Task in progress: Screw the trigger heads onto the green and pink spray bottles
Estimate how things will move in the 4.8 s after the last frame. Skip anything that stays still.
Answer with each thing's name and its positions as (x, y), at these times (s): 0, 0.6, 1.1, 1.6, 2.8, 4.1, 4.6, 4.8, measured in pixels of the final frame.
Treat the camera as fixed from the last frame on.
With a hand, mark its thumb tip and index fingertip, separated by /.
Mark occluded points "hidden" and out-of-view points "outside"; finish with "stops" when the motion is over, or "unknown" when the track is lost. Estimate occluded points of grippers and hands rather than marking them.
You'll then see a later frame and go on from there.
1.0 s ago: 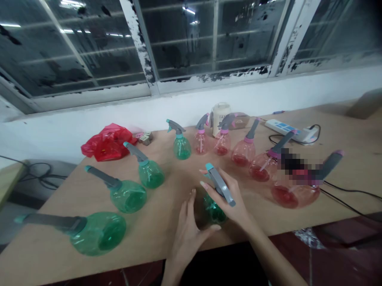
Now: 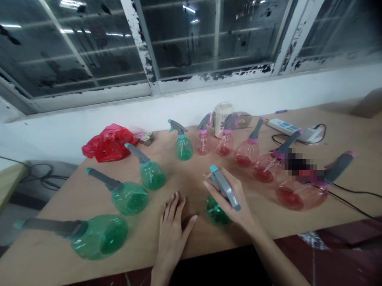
green spray bottle with grey trigger head: (220, 205) (218, 204) (218, 204) (220, 198) (223, 199) (226, 203) (223, 196) (216, 187)
right hand: (209, 183)/(208, 182) (207, 187)/(205, 175) (207, 186)/(205, 177) (209, 172)/(213, 178) (225, 156)/(219, 157) (227, 157)/(214, 158) (222, 156)/(216, 158) (204, 163)/(202, 159)

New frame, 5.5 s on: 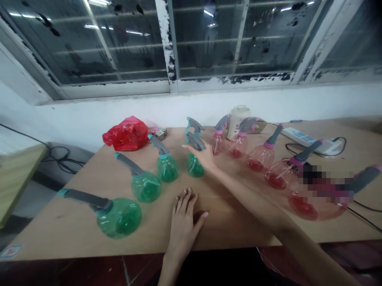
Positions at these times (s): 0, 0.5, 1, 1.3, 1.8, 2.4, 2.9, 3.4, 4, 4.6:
green spray bottle with grey trigger head: (196, 161) (194, 160) (186, 154) stops
green spray bottle with grey trigger head: (196, 133) (196, 133) (196, 133) (196, 133) (198, 142) (212, 156) (254, 187) (260, 190) (252, 180) (250, 185)
right hand: (186, 146)/(189, 142) (192, 170)/(200, 153) (182, 163)/(191, 149) (195, 151)/(202, 145) (191, 140)/(199, 134) (207, 156)/(215, 147) (248, 192)/(253, 170) (248, 174)/(244, 159) (241, 161)/(240, 155) (239, 166)/(237, 162)

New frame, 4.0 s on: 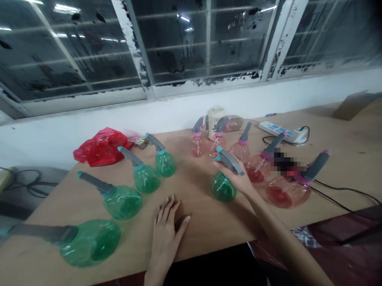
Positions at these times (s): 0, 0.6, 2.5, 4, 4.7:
green spray bottle with grey trigger head: (224, 182) (220, 188) (220, 191) (218, 190) (215, 186)
right hand: (215, 164)/(215, 157) (212, 169)/(211, 165) (214, 175)/(211, 170) (209, 175)/(210, 163) (207, 167)/(210, 161)

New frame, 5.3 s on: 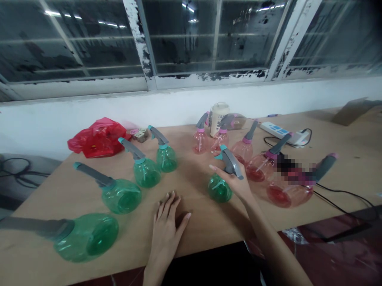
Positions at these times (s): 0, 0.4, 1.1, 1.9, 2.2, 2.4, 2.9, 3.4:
green spray bottle with grey trigger head: (221, 184) (220, 184) (218, 185) (203, 166) (194, 158) (188, 152) (182, 145) (182, 145)
right hand: (212, 167)/(214, 156) (208, 166)/(212, 160) (205, 177)/(215, 155) (201, 179)/(209, 163) unknown

